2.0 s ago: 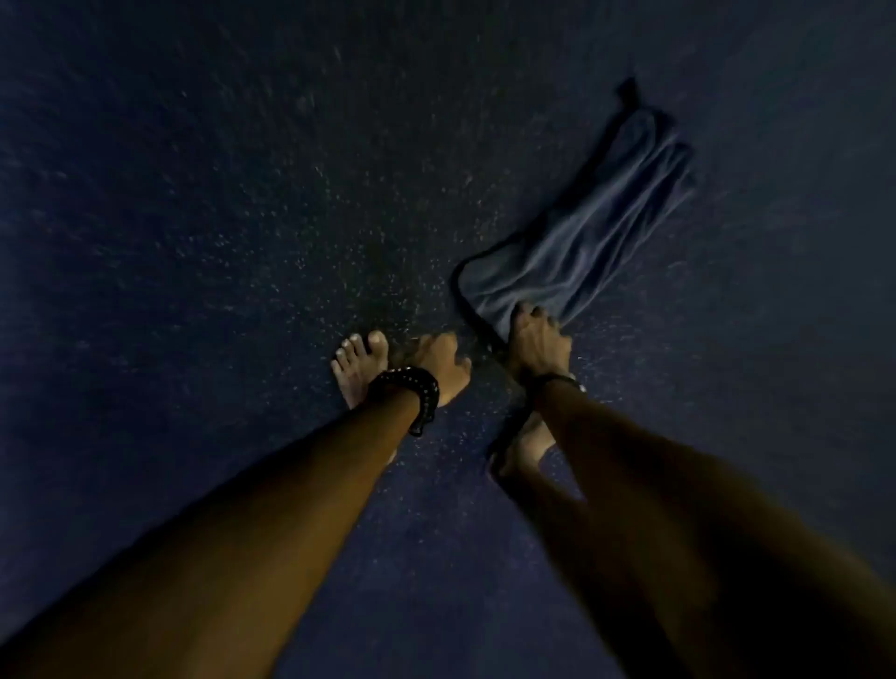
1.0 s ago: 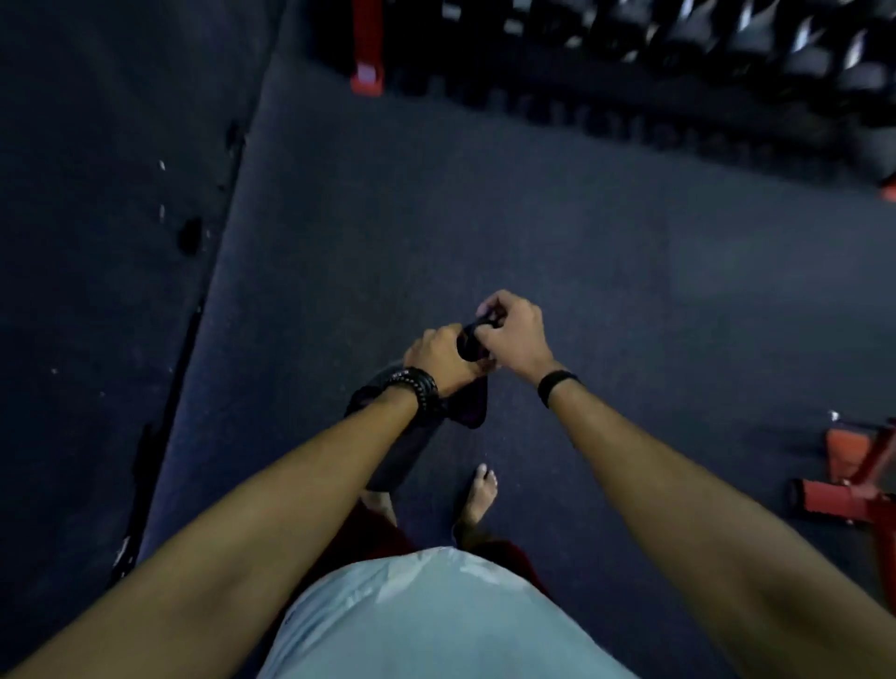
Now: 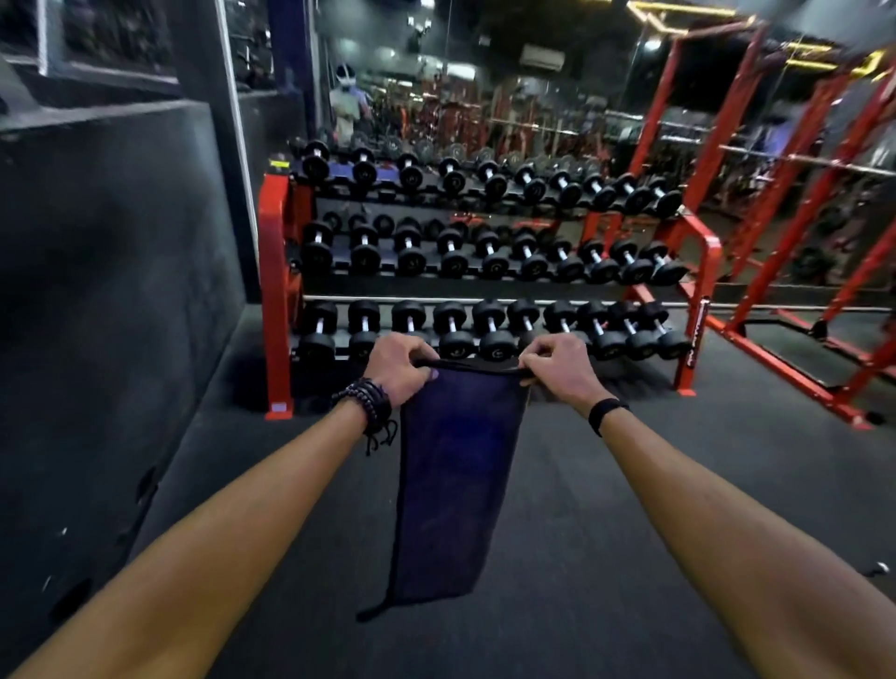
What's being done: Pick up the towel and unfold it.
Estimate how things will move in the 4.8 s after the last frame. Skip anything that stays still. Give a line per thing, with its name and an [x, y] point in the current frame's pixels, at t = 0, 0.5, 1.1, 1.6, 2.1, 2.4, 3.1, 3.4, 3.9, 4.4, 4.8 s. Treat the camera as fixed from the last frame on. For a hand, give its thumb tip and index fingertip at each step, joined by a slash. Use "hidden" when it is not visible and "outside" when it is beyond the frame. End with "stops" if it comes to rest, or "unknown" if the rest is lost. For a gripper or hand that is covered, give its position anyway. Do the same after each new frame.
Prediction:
dark gray towel: [455, 476] [454, 404] [517, 437] [505, 420] [499, 437] [490, 471] [512, 350] [483, 371] [468, 409] [586, 394] [761, 336]
left hand: [432, 377]/[435, 365] [448, 340]/[447, 328] [475, 347]/[464, 337] [488, 352]/[472, 338] [489, 345]/[495, 316] [473, 371]/[469, 365] [510, 194]/[501, 176] [452, 359]/[454, 359] [432, 365]/[429, 352] [554, 338]/[553, 311] [741, 288]/[743, 280]
right hand: [529, 364]/[522, 371] [516, 372]/[533, 362] [562, 322]/[581, 331] [577, 351]/[590, 350] [581, 364]/[592, 352] [565, 389]/[573, 385] [623, 223]/[630, 214] [495, 375]/[499, 354] [516, 386]/[516, 379] [649, 367]/[655, 334] [826, 338]/[837, 309]

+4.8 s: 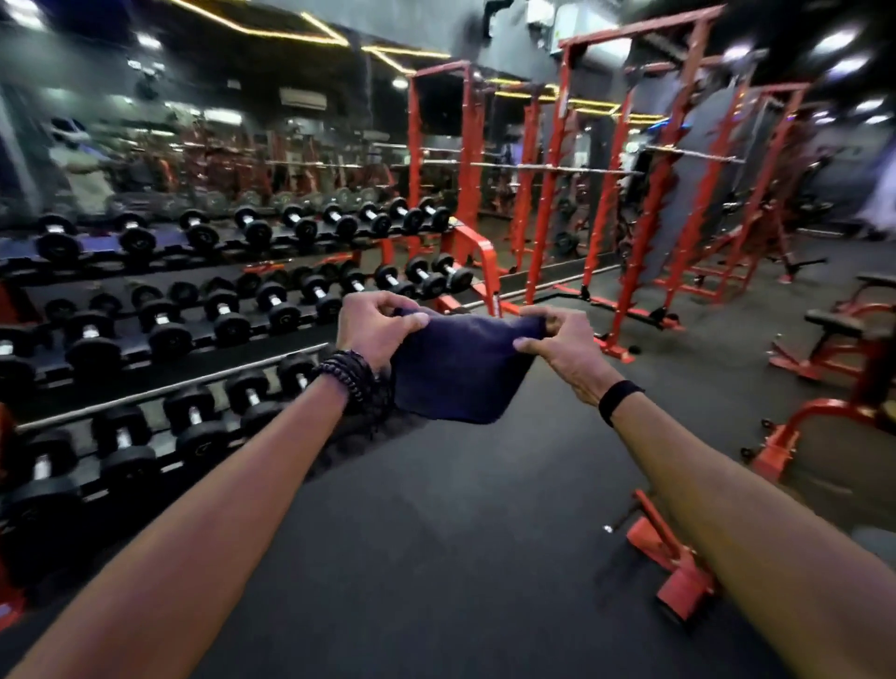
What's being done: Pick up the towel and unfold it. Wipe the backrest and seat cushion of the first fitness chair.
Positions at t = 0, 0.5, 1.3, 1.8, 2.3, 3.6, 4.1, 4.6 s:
dark gray towel: [462, 365] [646, 386] [751, 366] [744, 391] [762, 397] [750, 471] [773, 486] [754, 488]
left hand: [425, 321]/[421, 313] [616, 338]/[615, 331] [730, 327]/[724, 323] [724, 361]/[725, 359] [731, 375]/[735, 378] [722, 453]/[720, 453] [728, 462]/[720, 467] [732, 460]/[722, 466]
right hand: [516, 349]/[517, 317] [712, 355]/[714, 343] [818, 356]/[825, 351] [791, 399]/[795, 394] [756, 414]/[765, 420] [721, 452]/[746, 471] [770, 477]/[781, 488] [747, 478]/[758, 487]

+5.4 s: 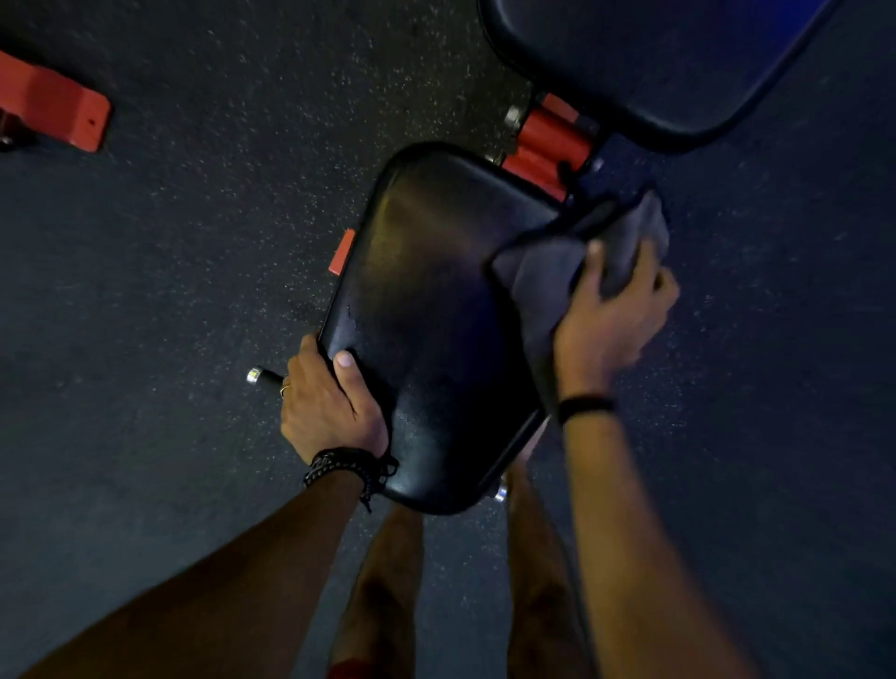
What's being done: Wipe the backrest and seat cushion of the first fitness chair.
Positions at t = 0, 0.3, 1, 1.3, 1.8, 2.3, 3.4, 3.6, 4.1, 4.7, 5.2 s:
dark gray towel: [577, 283] [539, 390] [530, 239] [396, 205] [396, 191] [345, 289] [565, 271] [451, 454] [519, 365] [591, 264] [416, 177]
left hand: [342, 347]/[312, 335] [341, 347]/[311, 337] [337, 346]/[321, 340] [336, 348]/[327, 350] [339, 350]/[304, 326] [177, 425]/[168, 386] [408, 284]/[375, 222] [408, 286]/[372, 223] [410, 286]/[375, 225] [406, 289]/[370, 224] [406, 293]/[370, 231]
right hand: [596, 241]/[634, 237] [542, 392]/[577, 366] [516, 227]/[530, 192] [335, 229]/[334, 187] [333, 183]/[367, 182] [289, 346]/[310, 321] [595, 248]/[636, 230] [452, 454]/[497, 433] [521, 374]/[582, 365] [573, 252]/[621, 240] [409, 165]/[452, 142]

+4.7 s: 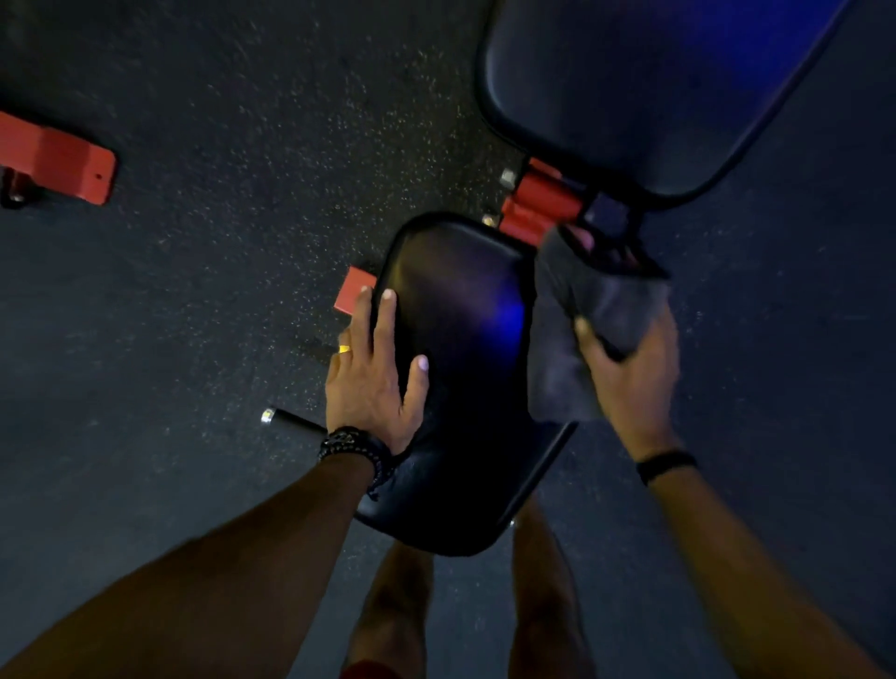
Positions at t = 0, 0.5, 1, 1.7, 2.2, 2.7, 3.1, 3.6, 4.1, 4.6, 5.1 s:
dark gray towel: [591, 322] [428, 252] [537, 272] [667, 517] hidden hidden hidden hidden hidden hidden hidden
left hand: [422, 354]/[386, 294] [422, 357]/[386, 300] [425, 356]/[388, 296] [447, 452]/[417, 377] unknown
right hand: [574, 316]/[617, 297] [422, 245]/[459, 218] [517, 253]/[572, 252] [666, 499]/[739, 469] unknown

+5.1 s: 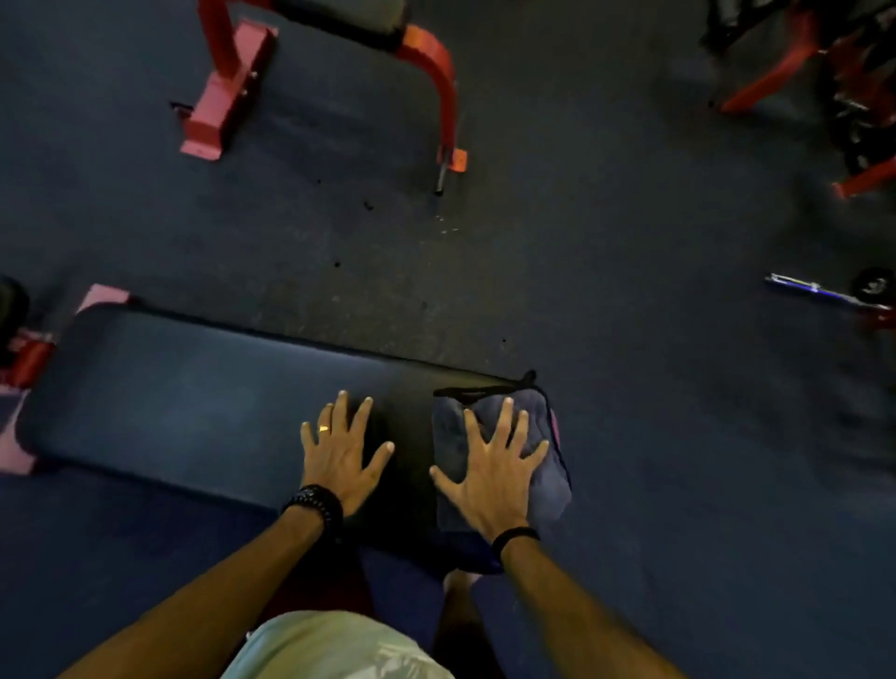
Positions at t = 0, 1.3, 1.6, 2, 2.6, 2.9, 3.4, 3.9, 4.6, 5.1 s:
dark gray towel: [500, 455] [439, 368] [506, 409] [471, 391] [495, 411] [400, 371] [399, 370] [441, 389] [518, 506] [501, 507]
left hand: [389, 443]/[365, 402] [393, 449]/[364, 419] [391, 447]/[364, 419] [376, 446]/[328, 436] [371, 448]/[324, 437] [370, 449]/[325, 438] [369, 452]/[328, 440] [365, 451]/[326, 440] [381, 591]/[334, 594] [391, 610]/[353, 610]
right hand: [431, 478]/[468, 424] [412, 359]/[421, 347] [483, 416]/[478, 384] [446, 403]/[438, 367] [477, 422]/[468, 390] [375, 379]/[370, 345] [377, 371]/[373, 340] [420, 394]/[406, 362] [559, 563]/[518, 569] [513, 555]/[471, 545]

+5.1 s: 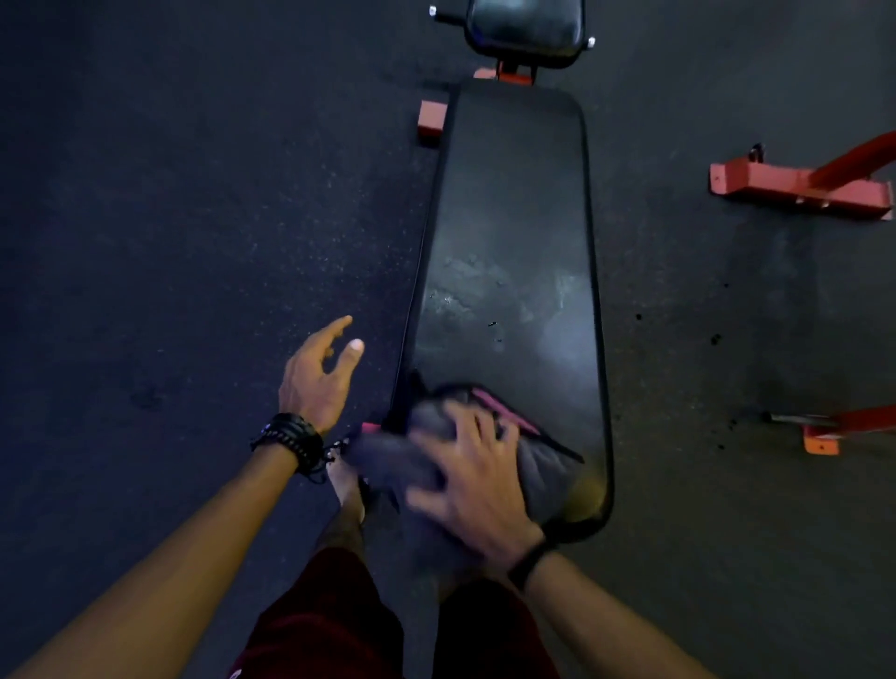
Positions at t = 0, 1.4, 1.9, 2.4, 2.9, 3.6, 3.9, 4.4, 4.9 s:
dark gray towel: [462, 469] [535, 272] [575, 296] [582, 349] [576, 372] [583, 391] [573, 226] [516, 290] [508, 270]
left hand: [357, 341]/[350, 317] [447, 317]/[418, 291] [463, 322]/[438, 283] [464, 321]/[440, 282] [465, 318]/[441, 279] [462, 317]/[437, 278] stops
right hand: [410, 487]/[415, 435] [506, 264]/[525, 247] [556, 269]/[582, 259] [561, 326]/[590, 308] [558, 362]/[586, 340] [566, 384]/[597, 361] [566, 217]/[592, 206] [483, 283]/[502, 260] [482, 280]/[491, 255]

